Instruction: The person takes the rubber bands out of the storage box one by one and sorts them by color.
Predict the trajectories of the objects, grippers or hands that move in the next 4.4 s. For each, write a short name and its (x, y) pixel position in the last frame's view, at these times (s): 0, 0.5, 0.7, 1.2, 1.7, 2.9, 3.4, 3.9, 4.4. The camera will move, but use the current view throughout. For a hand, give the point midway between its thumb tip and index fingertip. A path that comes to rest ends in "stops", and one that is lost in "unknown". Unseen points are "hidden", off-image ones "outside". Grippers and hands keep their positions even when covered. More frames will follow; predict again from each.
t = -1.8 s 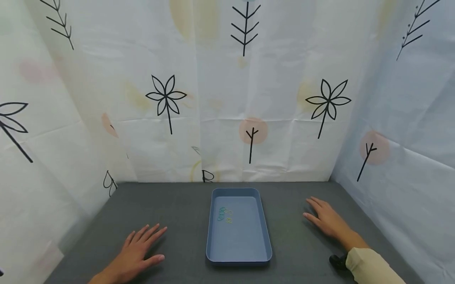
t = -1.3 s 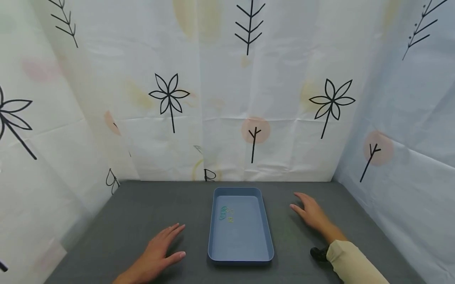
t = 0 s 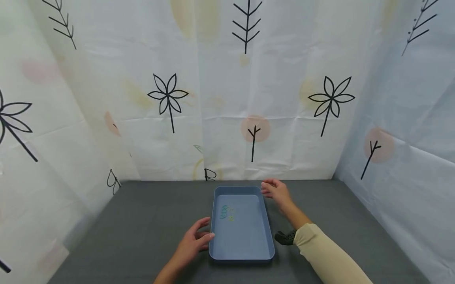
yellow rubber band: (233, 215) (233, 215) (233, 215) (233, 215) hidden (231, 218) (231, 217) (233, 210) (241, 199)
right hand: (262, 183) (245, 187) (240, 190) (233, 202) (230, 213) (231, 220) (231, 217) (233, 209) (241, 197)

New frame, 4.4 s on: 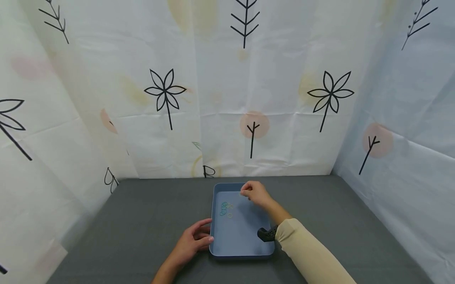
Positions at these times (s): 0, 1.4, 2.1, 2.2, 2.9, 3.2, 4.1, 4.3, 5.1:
yellow rubber band: (241, 196) (268, 199) (272, 202) stops
right hand: (240, 194) (270, 197) (273, 201) (273, 201) (273, 198) (273, 194) (252, 183) (247, 185) (234, 201)

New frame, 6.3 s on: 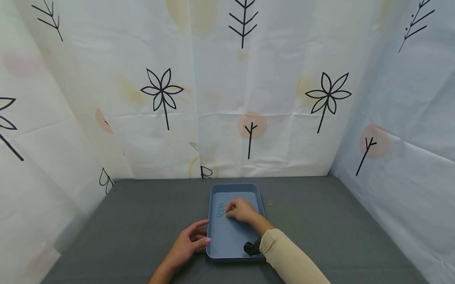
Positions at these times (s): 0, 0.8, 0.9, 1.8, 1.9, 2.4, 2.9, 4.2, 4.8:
yellow rubber band: (227, 217) (227, 219) (227, 219) (230, 215) (232, 212) (244, 201) (258, 202) (271, 206) (272, 207)
right hand: (226, 216) (227, 220) (227, 220) (231, 213) (233, 210) (244, 201) (258, 201) (273, 208) (273, 205)

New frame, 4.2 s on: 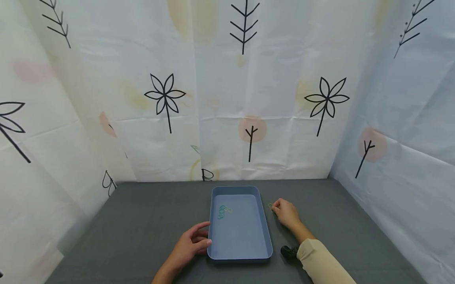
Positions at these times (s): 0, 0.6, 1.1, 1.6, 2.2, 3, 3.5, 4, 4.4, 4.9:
right hand: (273, 210) (274, 207) (272, 201) (264, 191) (248, 192) (233, 203) (230, 208) (229, 211) (229, 212) (230, 214)

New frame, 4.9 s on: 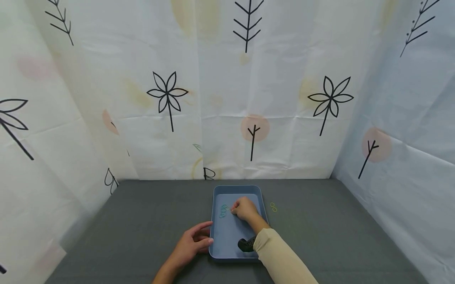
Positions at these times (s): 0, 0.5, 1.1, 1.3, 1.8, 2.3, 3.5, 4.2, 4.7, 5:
yellow rubber band: (232, 212) (232, 213) (237, 211) (242, 209) (256, 205) (271, 209) (276, 214) stops
right hand: (232, 213) (232, 213) (237, 211) (242, 210) (257, 205) (272, 209) (277, 215) (276, 206) (267, 195) (258, 192)

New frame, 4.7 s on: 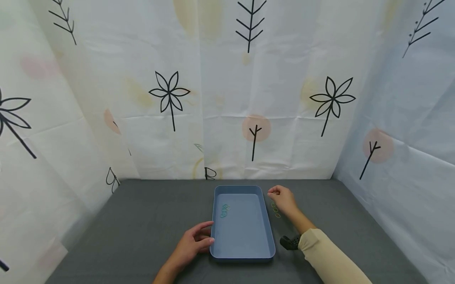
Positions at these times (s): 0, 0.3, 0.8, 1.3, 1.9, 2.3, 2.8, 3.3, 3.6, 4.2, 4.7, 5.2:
right hand: (268, 195) (260, 192) (246, 194) (238, 197) (230, 202) (228, 206) (228, 209) (229, 211) (229, 212) (228, 213) (228, 213) (232, 210)

